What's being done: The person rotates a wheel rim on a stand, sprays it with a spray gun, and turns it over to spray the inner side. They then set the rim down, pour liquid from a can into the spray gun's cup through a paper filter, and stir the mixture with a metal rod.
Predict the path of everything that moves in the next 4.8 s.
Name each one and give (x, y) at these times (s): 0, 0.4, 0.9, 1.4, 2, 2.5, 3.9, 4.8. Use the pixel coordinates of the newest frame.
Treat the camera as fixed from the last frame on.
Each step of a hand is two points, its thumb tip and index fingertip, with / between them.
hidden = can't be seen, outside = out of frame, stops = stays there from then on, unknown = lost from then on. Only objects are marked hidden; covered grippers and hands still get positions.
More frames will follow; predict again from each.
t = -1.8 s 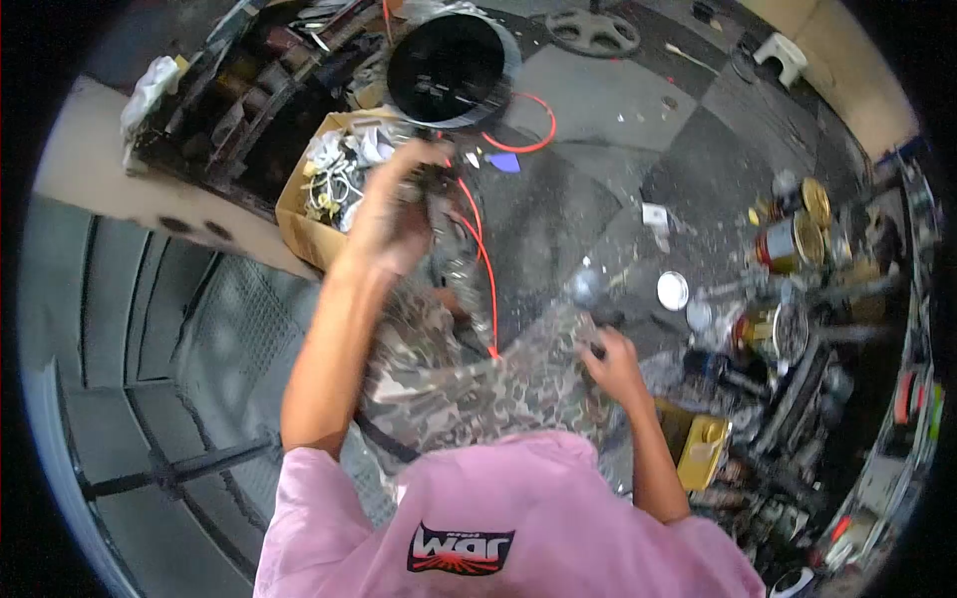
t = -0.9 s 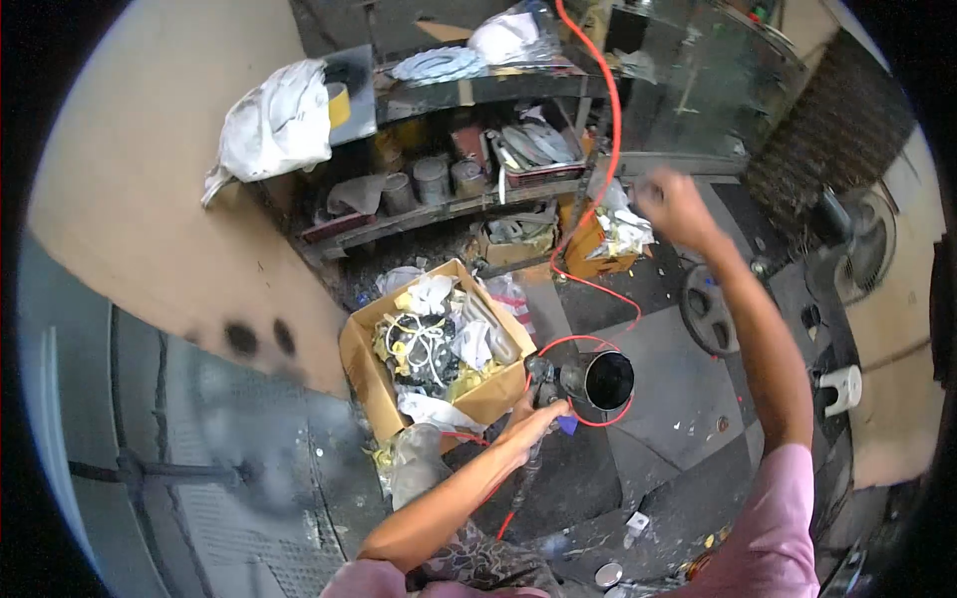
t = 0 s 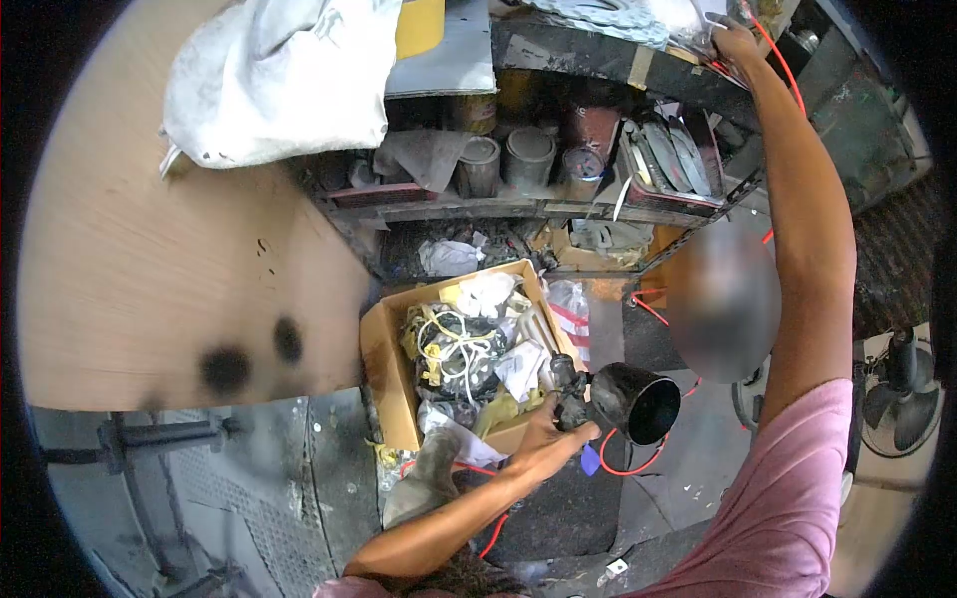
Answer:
spray gun with black cup: (583, 395) (599, 401) (635, 402) (659, 452) (664, 500) (651, 549) outside outside
white paper cone filter: (691, 15) (703, 24) (815, 205) (739, 489) (727, 545) (711, 580) outside outside
left hand: (596, 426)/(578, 394) (608, 429)/(590, 397) (640, 430)/(626, 404) (675, 470)/(670, 445) (666, 523)/(664, 506) (650, 567)/(651, 550) outside outside
right hand: (708, 23)/(703, 18) (727, 24)/(738, 29) (839, 275)/(846, 266) (717, 527)/(731, 508) (695, 565)/(715, 541) outside/(690, 589) outside outside

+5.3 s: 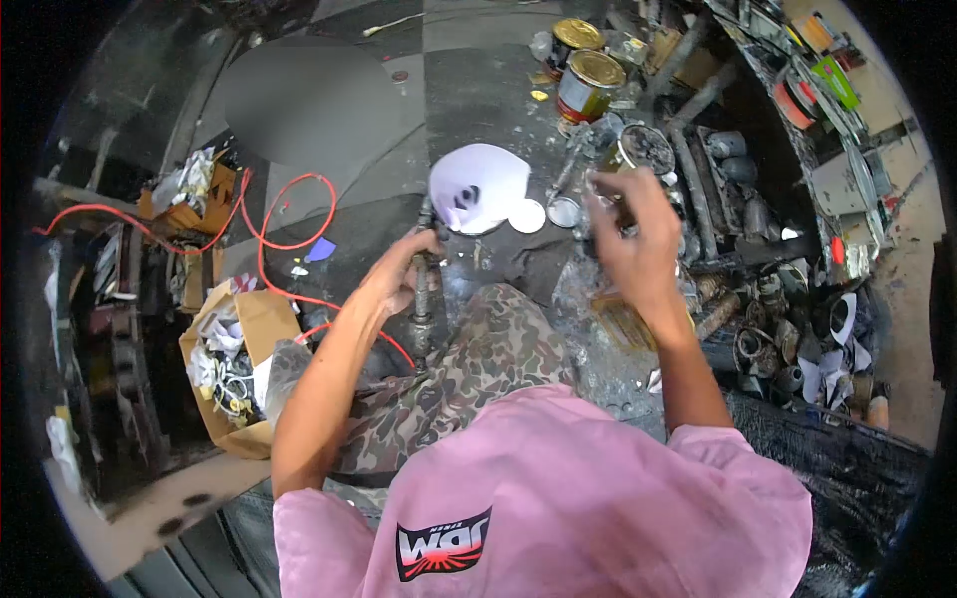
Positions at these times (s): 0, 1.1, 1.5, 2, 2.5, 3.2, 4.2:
spray gun with black cup: (426, 232) (324, 229) (319, 235) (343, 232) (389, 228) (369, 236) (373, 236)
white paper cone filter: (478, 188) (300, 173) (300, 177) (380, 161) (443, 173) (399, 175) (404, 179)
left hand: (436, 239)/(435, 242) (321, 225)/(332, 222) (320, 229)/(329, 227) (357, 235)/(360, 239) (400, 238)/(404, 239) (379, 230)/(387, 238) (384, 233)/(388, 240)
right hand: (595, 202)/(601, 178) (627, 214)/(639, 224) (630, 218)/(637, 223) (631, 218)/(638, 217) (628, 214)/(638, 219) (628, 209)/(639, 221) (635, 219)/(646, 231)

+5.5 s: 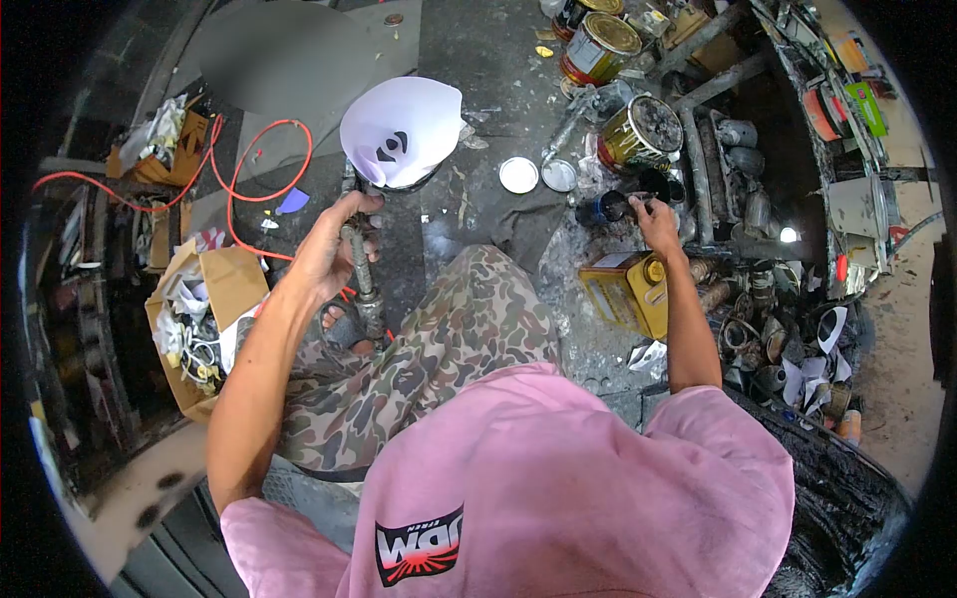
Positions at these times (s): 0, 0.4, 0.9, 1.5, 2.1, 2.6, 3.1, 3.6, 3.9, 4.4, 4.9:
right hand: (631, 195)/(644, 209) (630, 194)/(638, 204) (632, 194)/(636, 196) (634, 195)/(642, 203) (645, 187)/(660, 204) (652, 190)/(667, 207) (638, 195)/(647, 203) stops

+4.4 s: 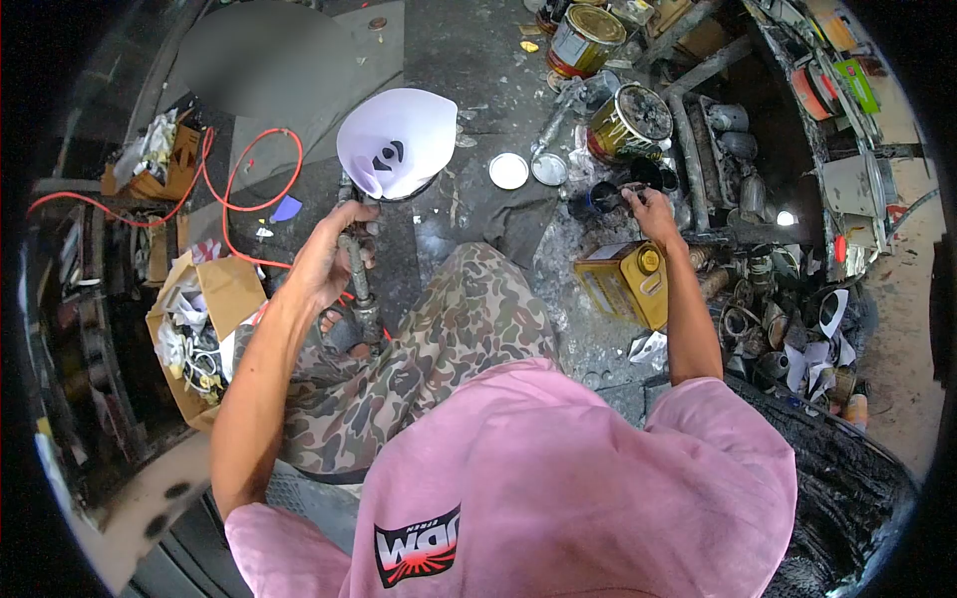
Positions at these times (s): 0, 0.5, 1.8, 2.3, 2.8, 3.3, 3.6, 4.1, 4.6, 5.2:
spray gun with black cup: (351, 205) (352, 205) (355, 211) (356, 216) (375, 208) (403, 200) (400, 208) (407, 215) (409, 216) (423, 212)
white paper cone filter: (396, 142) (399, 142) (410, 146) (398, 147) (396, 138) (421, 136) (414, 147) (425, 153) (430, 154) (452, 151)
metal stirring rod: (625, 190) (627, 189) (650, 190) (667, 195) (671, 206) (631, 201) (619, 197) (621, 197) (625, 195) (669, 200)
left hand: (369, 206)/(369, 212) (370, 206)/(368, 212) (374, 212)/(374, 215) (371, 213)/(374, 221) (389, 200)/(387, 205) (413, 191)/(412, 198) (412, 196)/(408, 205) (417, 200)/(411, 211) (419, 202)/(414, 212) (436, 201)/(433, 208)
right hand: (626, 188)/(632, 191) (625, 187)/(631, 192) (667, 188)/(678, 209) (688, 202)/(699, 227) (693, 208)/(696, 227) (637, 196)/(639, 199) (626, 193)/(626, 187) (624, 193)/(623, 188) (627, 190)/(630, 192) (696, 197)/(699, 216)

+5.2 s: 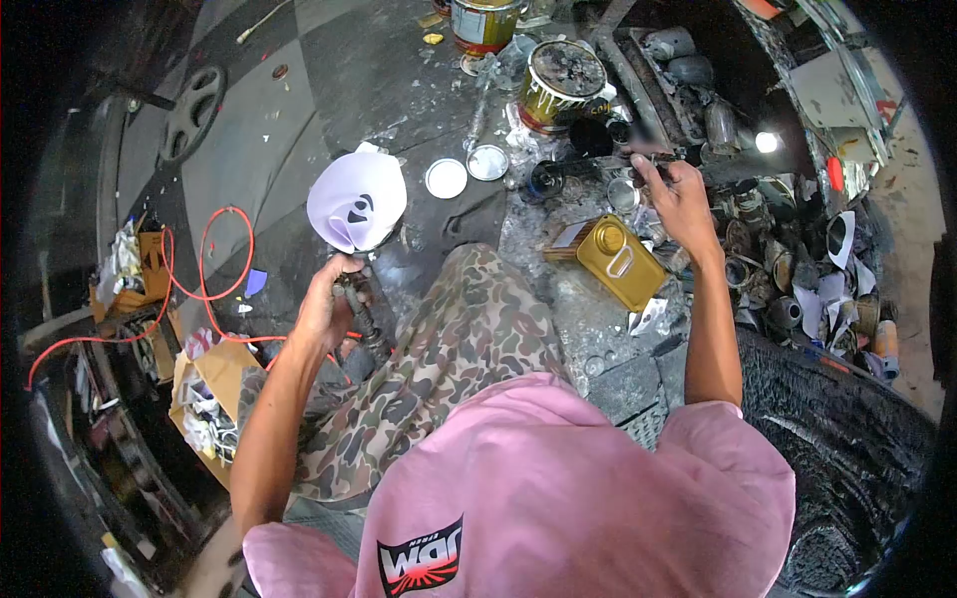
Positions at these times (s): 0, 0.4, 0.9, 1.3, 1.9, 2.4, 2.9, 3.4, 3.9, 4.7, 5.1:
spray gun with black cup: (348, 271) (350, 270) (351, 270) (351, 271) (355, 269) (361, 263) (360, 264) (360, 249) (392, 219) stops
white paper cone filter: (356, 200) (357, 199) (358, 200) (358, 201) (360, 200) (367, 195) (366, 194) (373, 185) (399, 167) stops
metal stirring rod: (618, 161) (644, 161) (650, 163) (617, 169) (639, 181) (673, 218) (642, 233) (619, 212) stops
left hand: (355, 257)/(359, 261) (356, 258)/(361, 261) (357, 257)/(361, 260) (357, 258)/(361, 260) (358, 259)/(361, 260) (366, 253)/(369, 256) (365, 252)/(370, 255) (370, 242)/(372, 249) (396, 212)/(398, 215) stops
right hand: (637, 157)/(649, 176) (667, 157)/(669, 166) (677, 159)/(679, 167) (639, 165)/(650, 179) (640, 186)/(648, 207) (710, 238)/(698, 238) (674, 264)/(653, 259) (512, 449)/(503, 429) outside (461, 267)/(468, 255) (515, 202)/(564, 205)

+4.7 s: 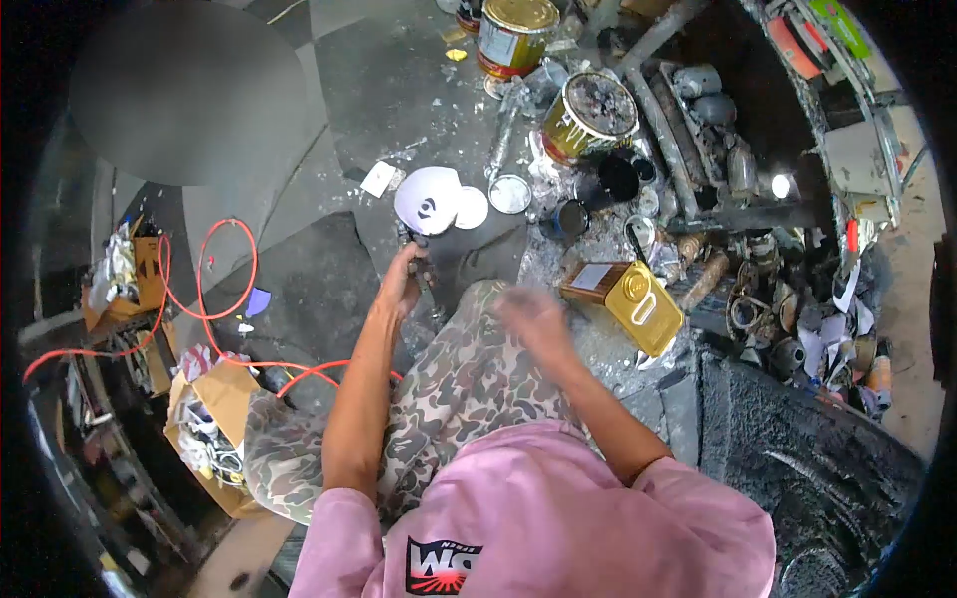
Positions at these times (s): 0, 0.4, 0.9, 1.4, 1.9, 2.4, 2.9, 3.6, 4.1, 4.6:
spray gun with black cup: (416, 251) (412, 251) (409, 256) (410, 260) (420, 247) (441, 213) (459, 217) stops
white paper cone filter: (428, 200) (424, 202) (416, 209) (412, 212) (433, 202) (486, 186) (510, 198) stops
small dark blue paint can: (565, 221) (563, 224) (565, 222) (566, 225) (568, 220) (557, 224) (549, 234) (541, 228) (530, 221) (527, 219)
left hand: (422, 246)/(419, 250) (418, 244)/(419, 245) (414, 248)/(417, 246) (416, 250)/(418, 249) (425, 238)/(425, 240) (450, 217)/(446, 211) (466, 225)/(463, 217) (469, 226)/(465, 216) (471, 227)/(454, 217) (470, 226)/(456, 215)
right hand: (495, 313)/(500, 301) (535, 235)/(583, 241) (534, 222)/(569, 222) (537, 221)/(560, 232) (541, 219)/(563, 222) (526, 231)/(540, 228) (524, 253)/(542, 231) (529, 253)/(547, 221) stops

